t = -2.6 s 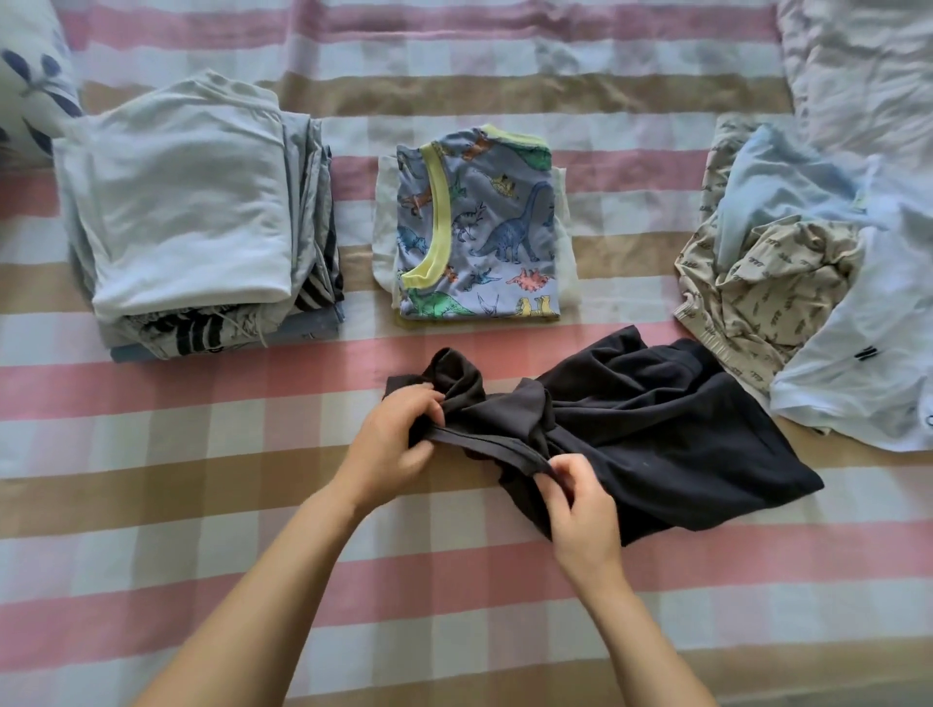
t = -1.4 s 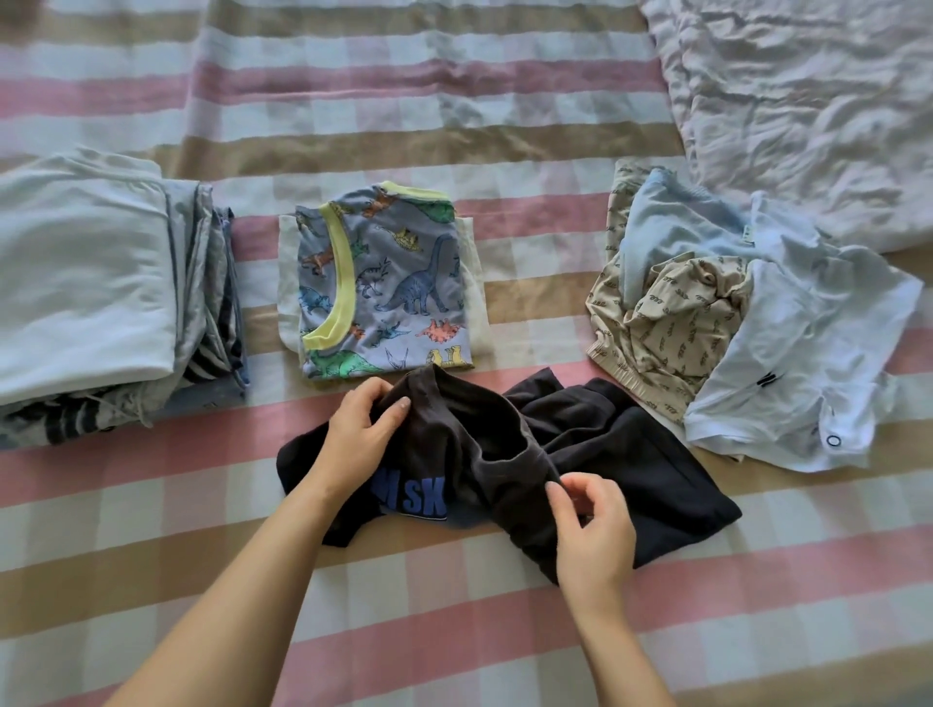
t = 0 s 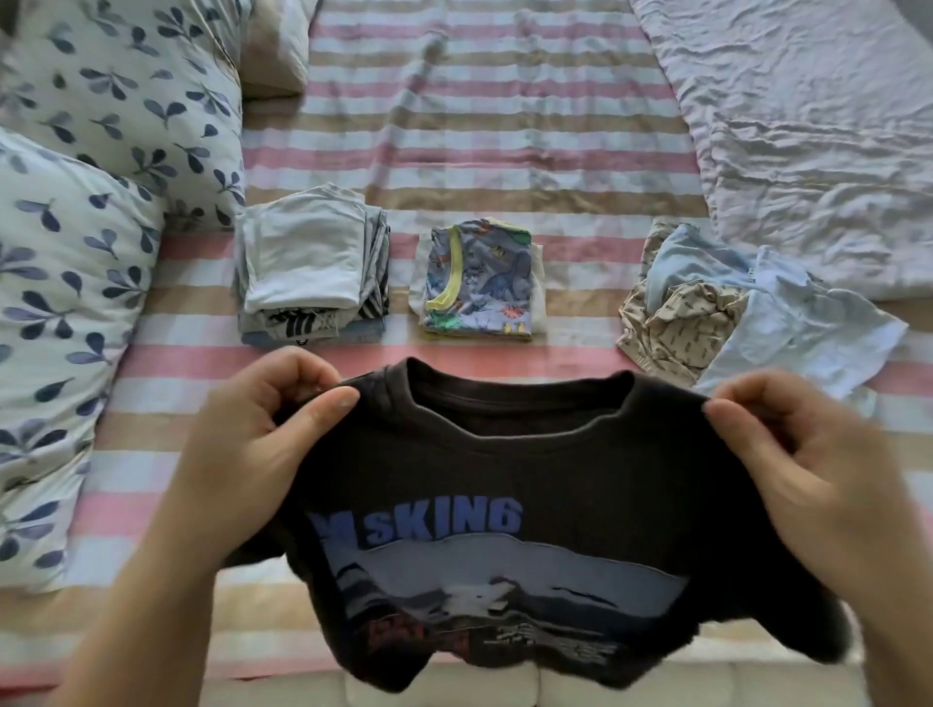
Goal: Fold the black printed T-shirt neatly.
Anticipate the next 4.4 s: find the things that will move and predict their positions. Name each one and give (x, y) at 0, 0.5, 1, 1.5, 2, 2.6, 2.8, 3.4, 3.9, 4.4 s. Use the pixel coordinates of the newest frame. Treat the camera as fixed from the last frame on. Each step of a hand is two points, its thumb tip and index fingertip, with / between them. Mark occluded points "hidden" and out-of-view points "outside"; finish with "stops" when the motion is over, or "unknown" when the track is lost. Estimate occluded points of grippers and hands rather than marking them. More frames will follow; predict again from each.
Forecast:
black printed T-shirt: (510, 532) (492, 477) (485, 473) (486, 465) (503, 464) (483, 457) (481, 456) (481, 460) (468, 460) (468, 463)
left hand: (356, 393)/(345, 396) (425, 358)/(416, 365) (427, 339)/(413, 342) (506, 359)/(503, 358) (615, 373)/(615, 365) (609, 367)/(604, 350) (567, 366)/(567, 354) (335, 405)/(337, 394) (357, 394)/(343, 394) (320, 380)/(309, 373)
right hand: (709, 398)/(701, 412) (576, 356)/(583, 360) (548, 339)/(560, 340) (627, 362)/(625, 362) (627, 383)/(642, 388) (655, 383)/(658, 364) (613, 381)/(608, 369) (398, 381)/(390, 372) (384, 366)/(386, 362) (386, 363)/(380, 351)

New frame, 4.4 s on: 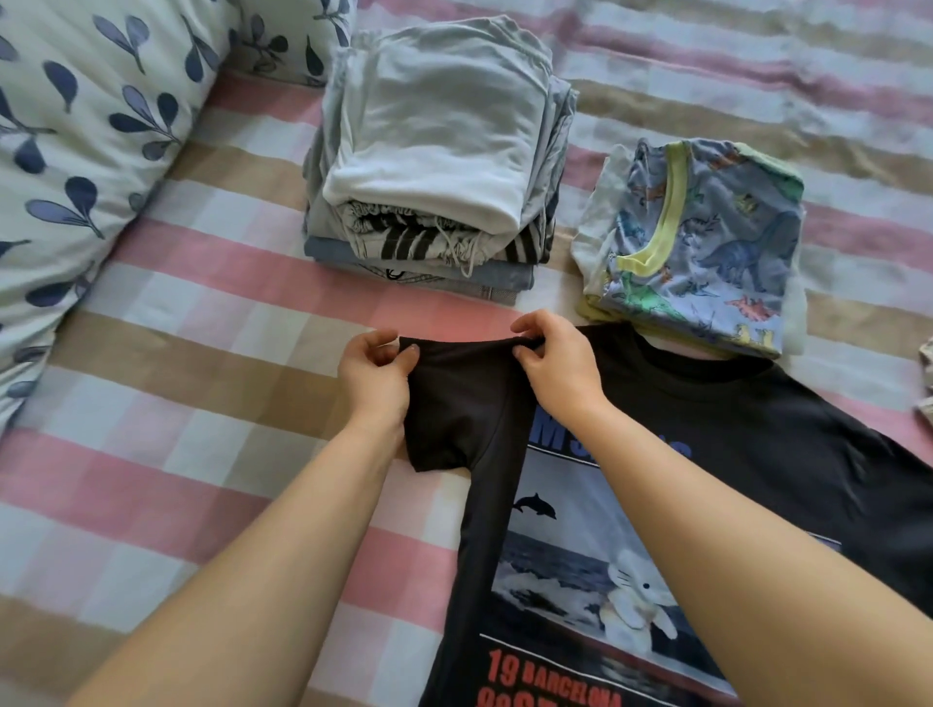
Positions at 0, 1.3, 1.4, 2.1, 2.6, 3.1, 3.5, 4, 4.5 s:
black printed T-shirt: (656, 568) (647, 585) (651, 587) (670, 609) (709, 626) (707, 587) (726, 588) (701, 581) (670, 582)
left hand: (411, 342)/(395, 327) (396, 694)/(415, 678) (407, 700)/(427, 681) outside (855, 630)/(854, 608) outside outside (782, 463)/(788, 426) (774, 487)/(779, 442)
right hand: (520, 341)/(514, 321) outside outside outside outside (914, 562)/(926, 574) outside (831, 575)/(830, 551) (787, 547)/(801, 498)

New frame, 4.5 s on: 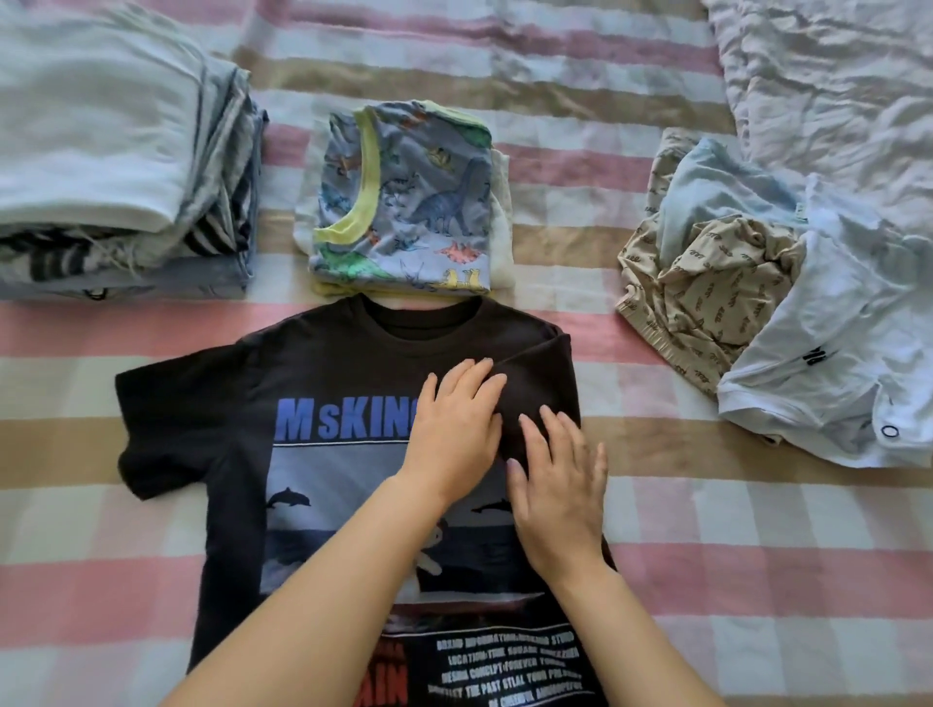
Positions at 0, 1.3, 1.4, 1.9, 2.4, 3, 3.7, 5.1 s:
black printed T-shirt: (408, 518) (326, 516) (349, 516) (411, 516) (405, 529) (414, 526) (417, 526) (412, 513)
left hand: (495, 407)/(500, 366) (184, 460)/(180, 427) (225, 466)/(236, 432) (291, 391)/(281, 339) (319, 597)/(327, 570) outside outside outside
right hand: (509, 455)/(523, 409) (226, 354)/(196, 349) (287, 354)/(247, 352) (307, 419)/(312, 361) (461, 569)/(462, 552) (644, 702)/(636, 704) outside outside

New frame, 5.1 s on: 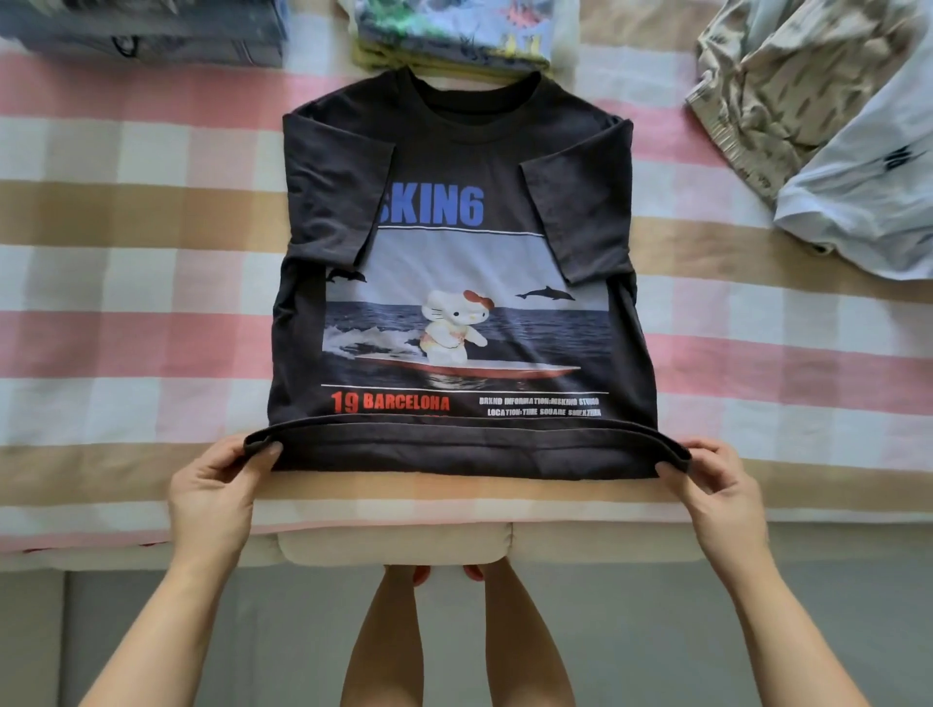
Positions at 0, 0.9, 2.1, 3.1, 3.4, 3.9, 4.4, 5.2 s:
black printed T-shirt: (461, 292) (462, 211) (462, 283) (461, 303) (465, 295) (458, 274) (379, 297) (368, 308)
left hand: (273, 446)/(272, 434) (248, 75)/(259, 111) (253, 368)/(239, 370) (633, 258)/(613, 231) (649, 228)/(620, 198) (608, 180)/(626, 164) (295, 188)/(296, 162) (314, 297)/(309, 290)
right hand: (653, 465)/(655, 456) (680, 107)/(668, 135) (657, 374)/(662, 376) (638, 377)/(664, 357) (615, 361)/(632, 367) (597, 366)/(615, 366) (304, 378)/(279, 386) (440, 303)/(432, 322)

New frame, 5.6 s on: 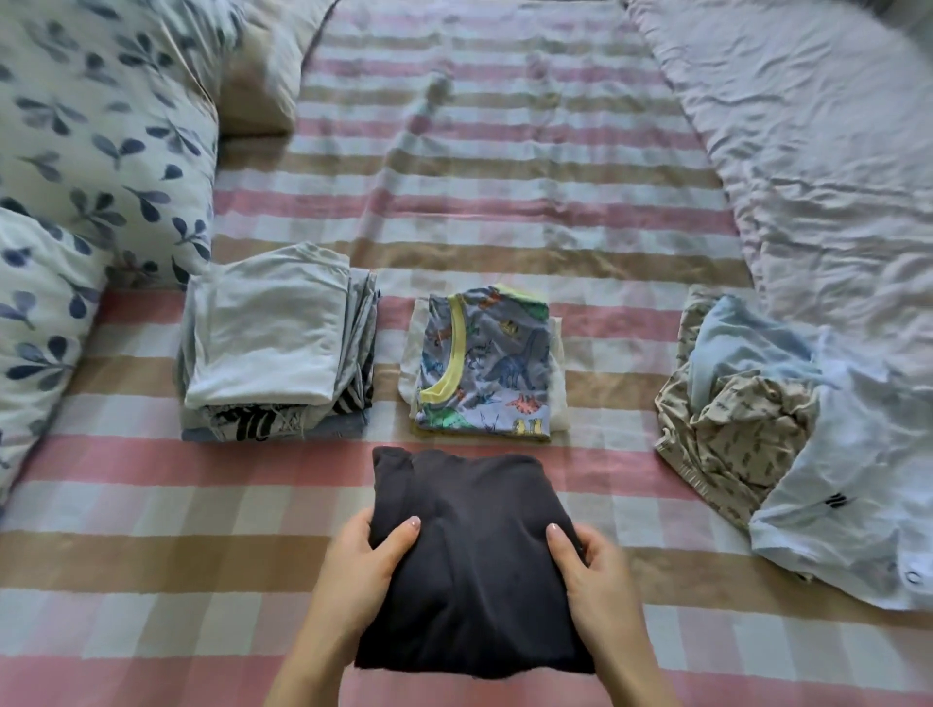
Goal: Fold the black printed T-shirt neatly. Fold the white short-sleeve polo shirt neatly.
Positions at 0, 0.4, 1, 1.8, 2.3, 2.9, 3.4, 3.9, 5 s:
black printed T-shirt: (471, 561) (500, 311) (479, 353) (481, 345) stops
white short-sleeve polo shirt: (860, 474) (860, 474) (860, 474) (860, 474) (848, 476) outside outside (448, 698) (529, 667)
left hand: (417, 520)/(418, 511) (452, 288)/(456, 274) (437, 398)/(419, 384) (772, 480)/(781, 479) (869, 550)/(872, 530) outside outside (506, 644)/(512, 623) (474, 591)/(474, 593)
right hand: (544, 527)/(530, 539) (567, 281)/(554, 288) (537, 410)/(533, 423) (830, 509)/(822, 505) (906, 564)/outside outside outside (536, 594)/(545, 553) (647, 631)/(652, 642)

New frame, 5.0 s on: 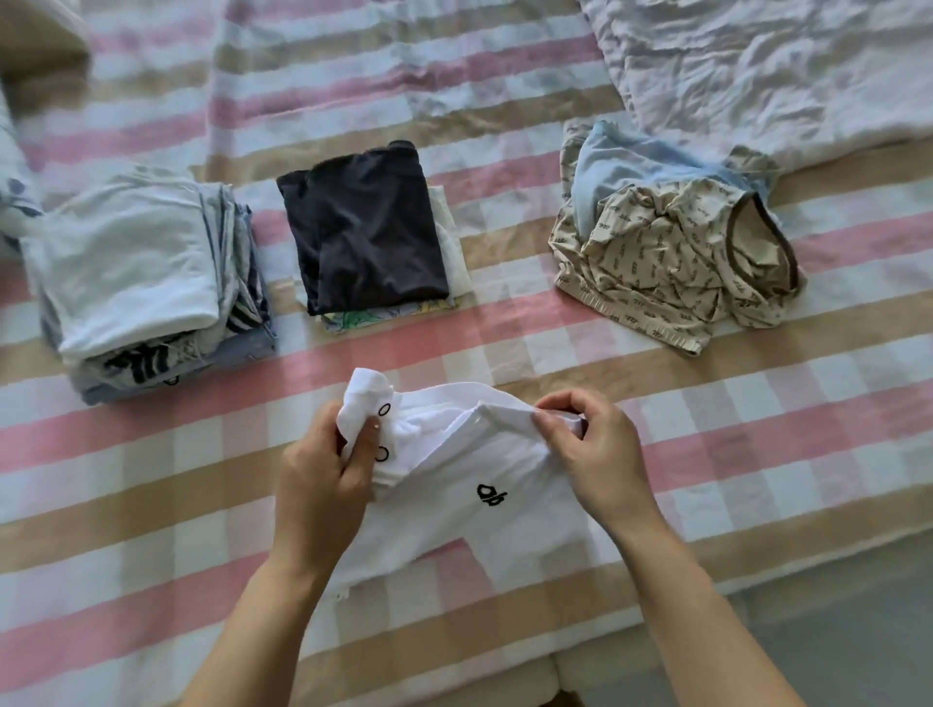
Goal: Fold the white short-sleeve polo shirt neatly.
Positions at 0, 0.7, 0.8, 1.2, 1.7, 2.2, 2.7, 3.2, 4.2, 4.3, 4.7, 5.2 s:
white short-sleeve polo shirt: (459, 481) (456, 486) (456, 486) (458, 484) (457, 440) (443, 472) (456, 499) (473, 563) (450, 467) (448, 464) (440, 464) (449, 470)
left hand: (368, 419)/(371, 423) (442, 447)/(450, 434) (434, 431)/(433, 441) (453, 438)/(443, 443) (341, 429)/(352, 410) (361, 477)/(324, 450) (276, 569)/(261, 486) unknown
right hand: (533, 409)/(533, 412) (518, 436)/(521, 381) (527, 428)/(524, 392) (524, 411)/(530, 426) (550, 338)/(556, 363) (528, 386)/(533, 412) (565, 443)/(592, 453) unknown

